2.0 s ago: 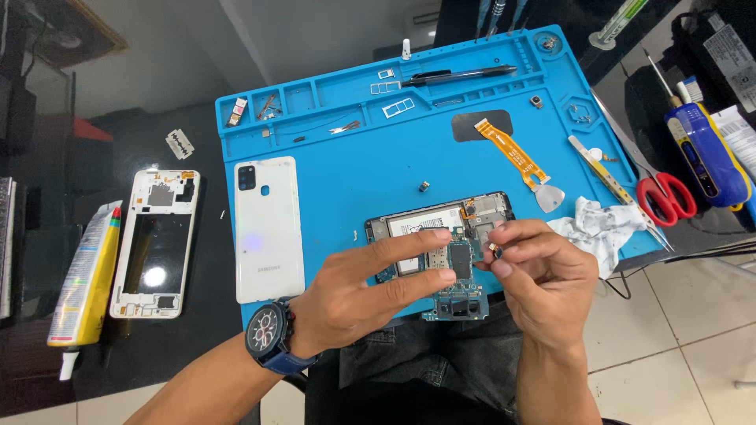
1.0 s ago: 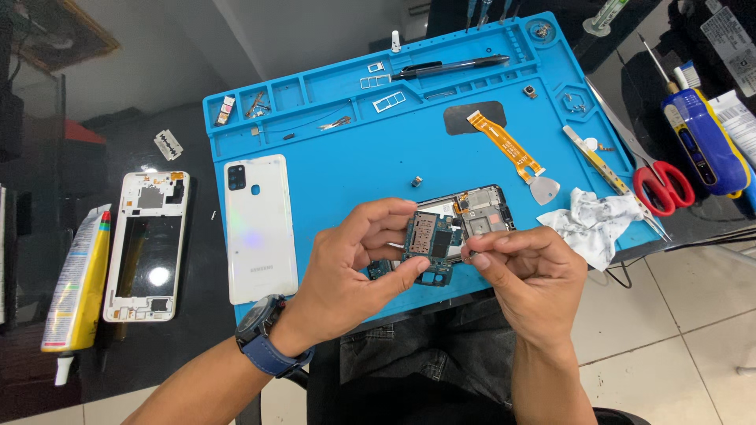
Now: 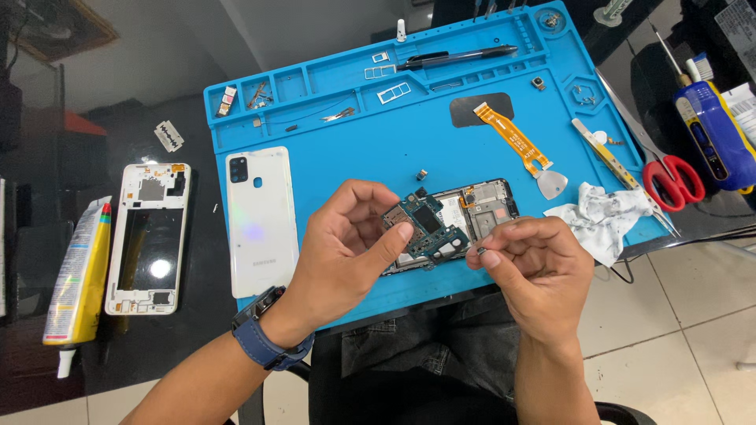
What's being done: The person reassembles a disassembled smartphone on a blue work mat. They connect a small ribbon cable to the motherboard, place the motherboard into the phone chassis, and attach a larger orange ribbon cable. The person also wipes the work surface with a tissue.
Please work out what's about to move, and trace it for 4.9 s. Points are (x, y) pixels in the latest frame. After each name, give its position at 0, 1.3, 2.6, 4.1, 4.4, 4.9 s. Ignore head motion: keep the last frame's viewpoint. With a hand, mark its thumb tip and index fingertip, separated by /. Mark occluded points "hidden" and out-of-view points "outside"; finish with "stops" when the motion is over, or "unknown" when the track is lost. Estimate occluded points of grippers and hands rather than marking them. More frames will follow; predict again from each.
blue-green phone motherboard: (425, 227) (430, 247) (451, 321) (451, 349) (463, 338) (428, 250)
small camera module with ribbon connector: (481, 250) (474, 250) (478, 324) (476, 351) (468, 313) (455, 254)
left hand: (408, 227)/(398, 207) (436, 254)/(446, 228) (465, 336)/(457, 339) (462, 365)/(446, 368) (458, 333)/(456, 329) (433, 261)/(446, 224)
right hand: (485, 253)/(506, 236) (473, 253)/(503, 257) (500, 324)/(499, 324) (491, 346)/(491, 350) (497, 327)/(496, 321) (452, 255)/(462, 248)

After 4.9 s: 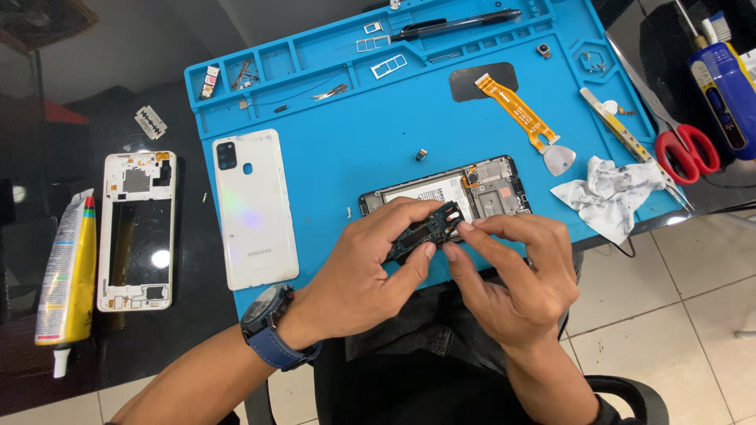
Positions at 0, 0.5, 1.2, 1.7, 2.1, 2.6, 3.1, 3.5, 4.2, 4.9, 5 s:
blue-green phone motherboard: (425, 234) (428, 238) (415, 225) (421, 228) (425, 234) (446, 271) (445, 280) (429, 274) (433, 271) (406, 253) (406, 252)
small camera module with ribbon connector: (455, 237) (455, 233) (464, 236) (452, 219) (453, 223) (459, 272) (458, 283) (456, 274) (451, 269) (444, 247) (446, 245)
left hand: (431, 245)/(444, 206) (438, 253)/(449, 215) (420, 233)/(433, 197) (423, 240)/(442, 199) (431, 245)/(447, 224) (444, 280)/(435, 272) (444, 290)/(431, 288) (443, 277)/(437, 271) (440, 274)/(436, 266) (427, 253)/(420, 250) (427, 250)/(420, 247)
right hand: (451, 238)/(462, 230) (462, 223)/(461, 229) (472, 238)/(479, 237) (457, 220)/(462, 222) (450, 229)/(477, 199) (457, 279)/(471, 266) (463, 281)/(465, 271) (453, 278)/(467, 266) (448, 270)/(462, 264) (448, 259)/(460, 236) (455, 250)/(462, 240)

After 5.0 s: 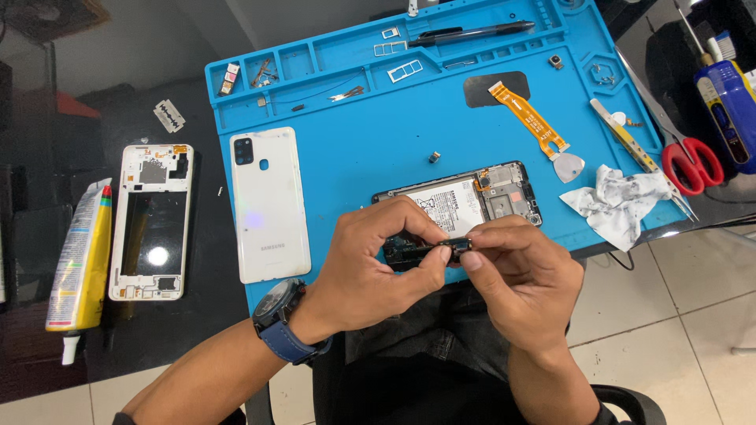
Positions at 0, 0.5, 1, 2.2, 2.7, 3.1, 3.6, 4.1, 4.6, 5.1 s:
blue-green phone motherboard: (423, 250) (419, 250) (425, 231) (438, 219) (435, 227) (435, 230) (438, 233) (439, 235) (444, 247) (442, 250)
small black square camera module: (555, 61) (555, 61) (555, 61) (472, 220) (439, 207) (439, 207) (442, 210) (443, 209) (452, 222) (451, 223)
left hand: (446, 249)/(439, 246) (451, 255)/(441, 234) (420, 213)/(427, 204) (424, 209)/(426, 191) (428, 216)/(436, 191) (427, 219)/(436, 196) (430, 223)/(438, 200) (430, 223)/(437, 200) (434, 230)/(440, 212) (439, 228)/(443, 208)
right hand: (469, 251)/(477, 241) (465, 244)/(473, 238) (558, 173)/(568, 160) (488, 213)/(476, 205) (448, 207)/(450, 213) (451, 205)/(454, 212) (452, 210)/(460, 211) (453, 212)/(458, 202) (458, 228)/(459, 206) (461, 228)/(460, 213)

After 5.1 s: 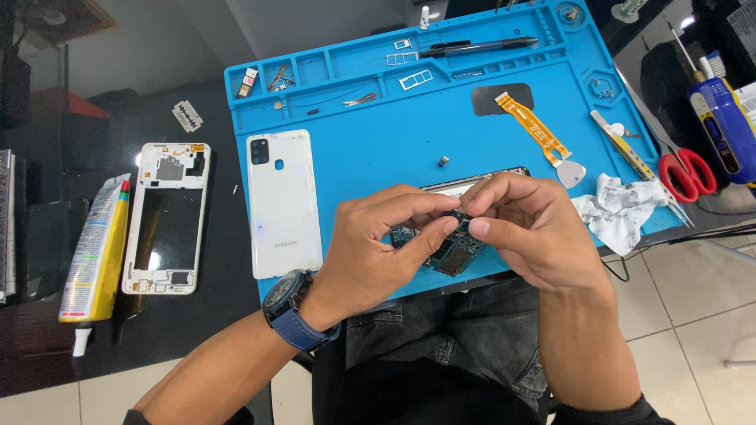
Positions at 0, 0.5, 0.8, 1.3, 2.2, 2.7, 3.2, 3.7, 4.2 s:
blue-green phone motherboard: (455, 246) (458, 243) (460, 247) (463, 249) (461, 243) (461, 251) (440, 242) (444, 247) (472, 252)
small black square camera module: (464, 220) (463, 221) (466, 225) (470, 225) (466, 223) (470, 234) (475, 232) (476, 238) hidden
left hand: (454, 223)/(459, 205) (456, 233)/(452, 224) (454, 234)/(452, 229) (455, 236)/(458, 225) (455, 235)/(460, 223) (461, 241)/(465, 231) (464, 245)/(470, 223) (469, 250)/(474, 228) (476, 261)/(478, 249)
right hand: (473, 226)/(472, 212) (468, 226)/(474, 214) (466, 232)/(476, 214) (471, 232)/(481, 213) (470, 228)/(481, 221) (473, 241)/(480, 222) (480, 243)/(482, 225) (481, 249)/(484, 235) (487, 265)/(502, 249)

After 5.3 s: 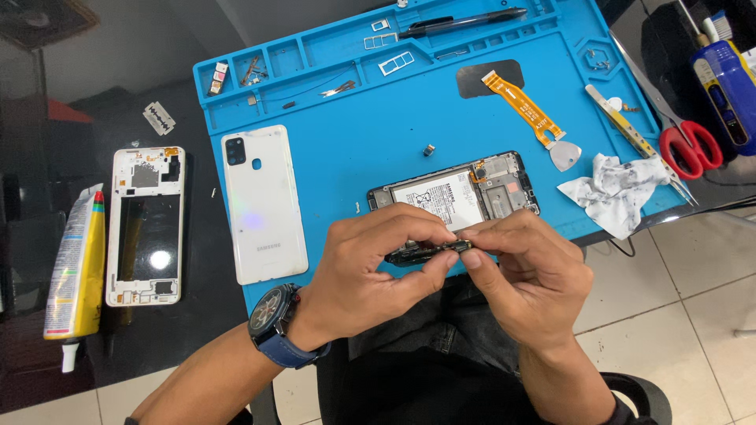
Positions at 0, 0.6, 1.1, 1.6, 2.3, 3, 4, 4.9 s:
blue-green phone motherboard: (425, 251) (420, 243) (425, 244) (434, 252) (469, 276) (469, 276) (382, 201) (348, 159)
small silver and black camera module: (429, 150) (429, 150) (429, 150) (429, 150) (429, 150) (429, 150) (429, 150) (444, 165)
left hand: (453, 256)/(452, 238) (447, 244)/(444, 233) (444, 247)/(448, 228) (448, 255)/(461, 231) (457, 273)/(469, 268) (458, 273)/(465, 272) (400, 198)/(404, 177) (362, 159)/(365, 132)
right hand: (465, 249)/(474, 237) (460, 241)/(468, 235) (462, 232)/(468, 227) (464, 253)/(480, 232) (464, 274)/(479, 261) (461, 277)/(473, 261) (683, 90)/(675, 85) (443, 156)/(424, 153)

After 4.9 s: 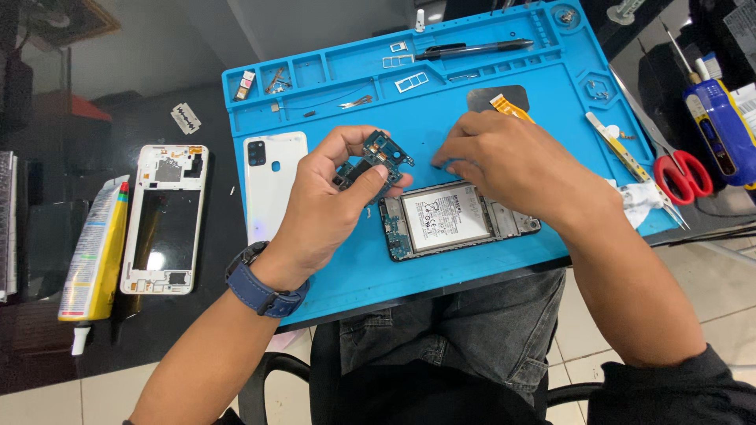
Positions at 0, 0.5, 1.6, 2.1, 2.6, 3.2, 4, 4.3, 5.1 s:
blue-green phone motherboard: (371, 164) (386, 176) (407, 206) (411, 212) (409, 219) (409, 212) (409, 220) (410, 219) (430, 243)
left hand: (385, 165)/(388, 141) (399, 182)/(403, 151) (427, 213)/(435, 172) (429, 217)/(438, 181) (429, 221)/(437, 188) (430, 221)/(439, 190) (433, 226)/(444, 199) (432, 224)/(442, 197) (436, 244)/(456, 228)
right hand: (456, 168)/(438, 165) (469, 195)/(482, 176) (449, 202)/(460, 193) (449, 207)/(468, 185) (447, 216)/(449, 199) (462, 214)/(455, 194) (450, 217)/(454, 207) (447, 227)/(447, 206) (452, 246)/(457, 232)

